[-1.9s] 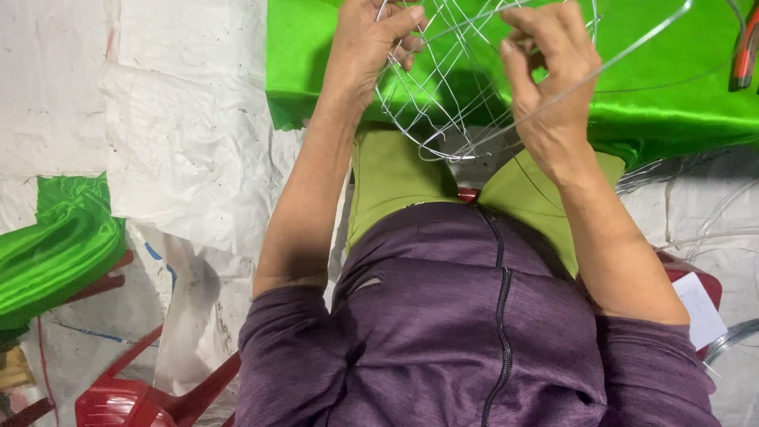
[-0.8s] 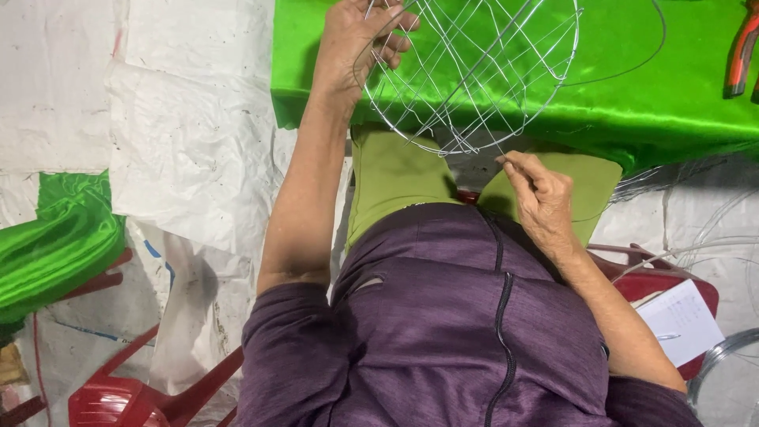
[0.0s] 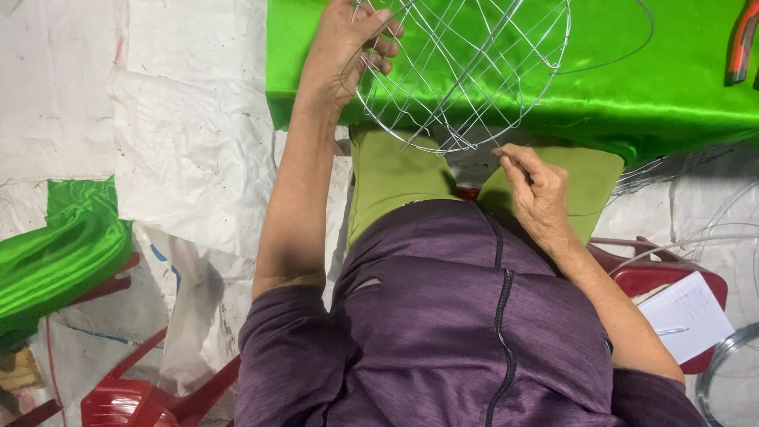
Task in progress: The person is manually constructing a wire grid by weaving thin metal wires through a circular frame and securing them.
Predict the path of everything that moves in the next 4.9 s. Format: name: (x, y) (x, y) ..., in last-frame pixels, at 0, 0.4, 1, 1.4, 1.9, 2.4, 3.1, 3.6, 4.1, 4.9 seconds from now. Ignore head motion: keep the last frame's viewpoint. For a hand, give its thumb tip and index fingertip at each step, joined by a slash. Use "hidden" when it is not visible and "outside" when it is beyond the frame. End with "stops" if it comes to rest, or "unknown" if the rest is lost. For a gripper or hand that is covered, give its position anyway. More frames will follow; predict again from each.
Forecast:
thin metal wire strand: (496, 146) (496, 146) (489, 153) (498, 163) (488, 165) (491, 167) (486, 170) (485, 163) (481, 158) (484, 148)
left hand: (388, 15)/outside (385, 17)/(383, 1) (401, 24)/(387, 18) (398, 21)/(390, 19) (405, 29)/(386, 28) (402, 31)/(379, 26) (401, 33)/(379, 29) (410, 32)/(389, 25) (411, 27)/(403, 18) (408, 23)/(405, 12)
right hand: (503, 162)/(498, 151) (502, 163)/(497, 150) (498, 170)/(491, 159) (506, 177)/(497, 169) (500, 182)/(492, 173) (502, 185)/(493, 176) (498, 188)/(489, 180) (494, 179)/(485, 170) (486, 172)/(477, 162) (489, 159)/(481, 153)

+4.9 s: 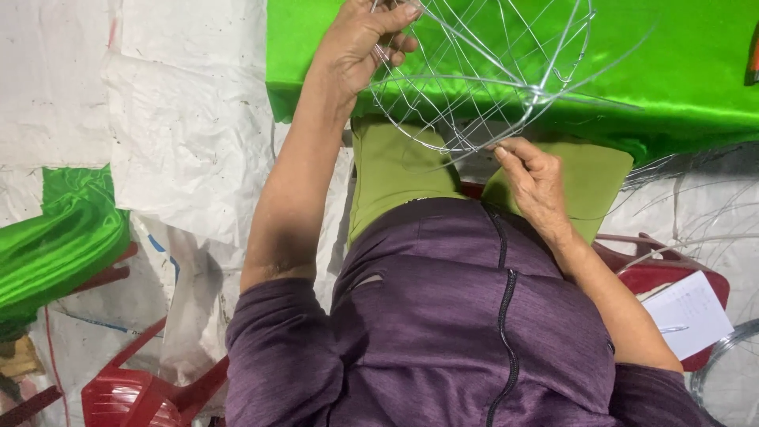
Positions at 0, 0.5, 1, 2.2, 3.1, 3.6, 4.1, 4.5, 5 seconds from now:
round wire grid frame: (480, 50) (480, 43) (480, 39) (478, 44) (466, 43) (464, 41) (462, 37) (473, 37) (476, 33)
thin metal wire strand: (492, 142) (497, 132) (493, 141) (501, 125) (495, 127) (493, 131) (493, 136) (510, 145) (515, 146)
left hand: (417, 10)/outside (416, 0)/outside outside outside outside outside outside outside outside
right hand: (497, 153)/(488, 147) (501, 143)/(494, 138) (502, 158)/(494, 146) (506, 137)/(498, 130) (505, 142)/(498, 130) (502, 148)/(494, 136) (502, 149)/(495, 140) (522, 96)/(531, 76) (530, 91)/(537, 88)

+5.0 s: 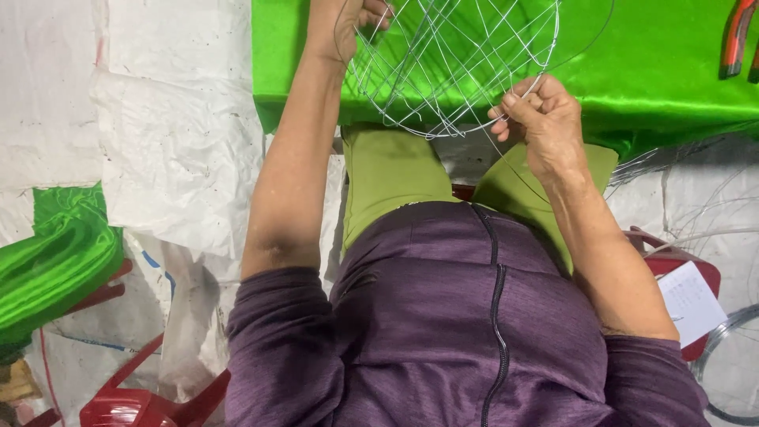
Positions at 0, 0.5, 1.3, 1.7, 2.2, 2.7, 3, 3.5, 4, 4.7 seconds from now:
round wire grid frame: (453, 43) (486, 26) (485, 35) stops
thin metal wire strand: (497, 148) (523, 142) (491, 120) (492, 113) stops
right hand: (508, 96)/(514, 92) (538, 72)/(540, 67) (500, 148)/(490, 123) (504, 146)/(497, 118) (506, 146)/(497, 116) (506, 138)/(498, 109) (506, 138)/(499, 110) (504, 139)/(497, 104) (507, 145)/(500, 112) (501, 144)/(494, 109)

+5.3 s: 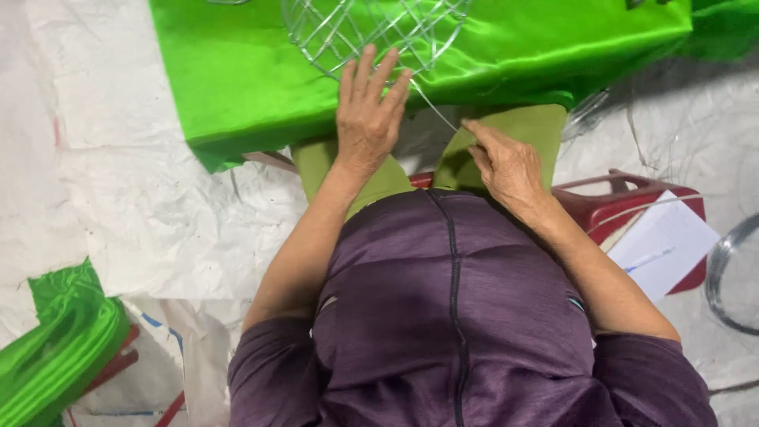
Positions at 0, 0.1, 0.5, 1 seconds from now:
thin metal wire strand: (441, 115) (442, 115) (468, 122) (507, 124)
right hand: (478, 151)/(468, 125) (490, 153)/(483, 139) (524, 142)/(527, 135) (550, 129)/(559, 124)

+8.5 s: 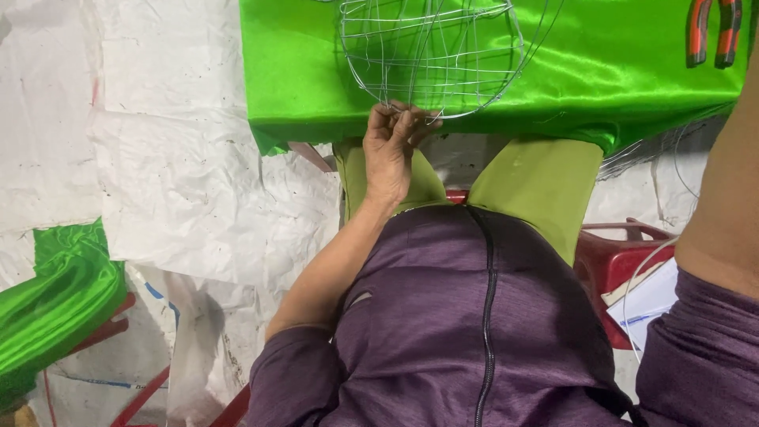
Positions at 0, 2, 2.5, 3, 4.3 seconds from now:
round wire grid frame: (432, 42) (467, 62) (456, 57) (425, 25) (411, 24)
thin metal wire strand: hidden hidden hidden (573, 13) (455, 129)
left hand: (405, 114)/(402, 107) (392, 108)/(399, 106) (404, 110)/(401, 88) (396, 75)/(388, 49) (391, 84)/(380, 54)

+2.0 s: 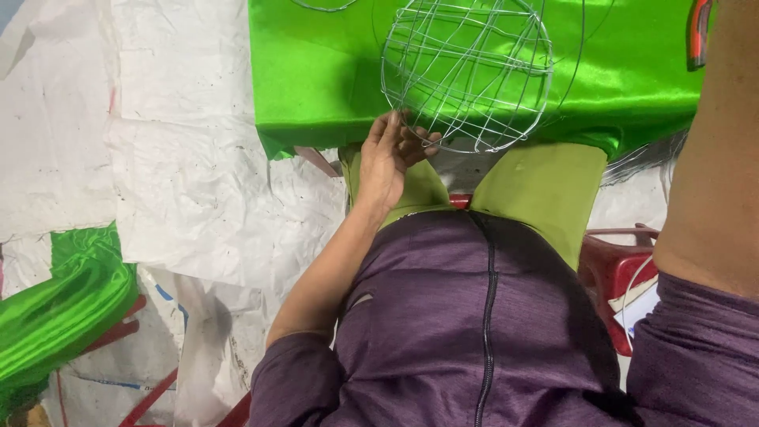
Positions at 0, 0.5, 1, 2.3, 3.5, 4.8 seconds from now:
round wire grid frame: (466, 71) (455, 66) (424, 36) (410, 35) (378, 12) (352, 7)
thin metal wire strand: hidden hidden (568, 23) (455, 136) (510, 173) (510, 173)
red and black pliers: (700, 30) (700, 30) (700, 30) (700, 30) (700, 30) (729, 71)
left hand: (393, 116)/(400, 114) (405, 118)/(401, 97) (396, 84)/(389, 59) (392, 93)/(381, 64) (373, 82)/(361, 58) (350, 61)/(339, 41)

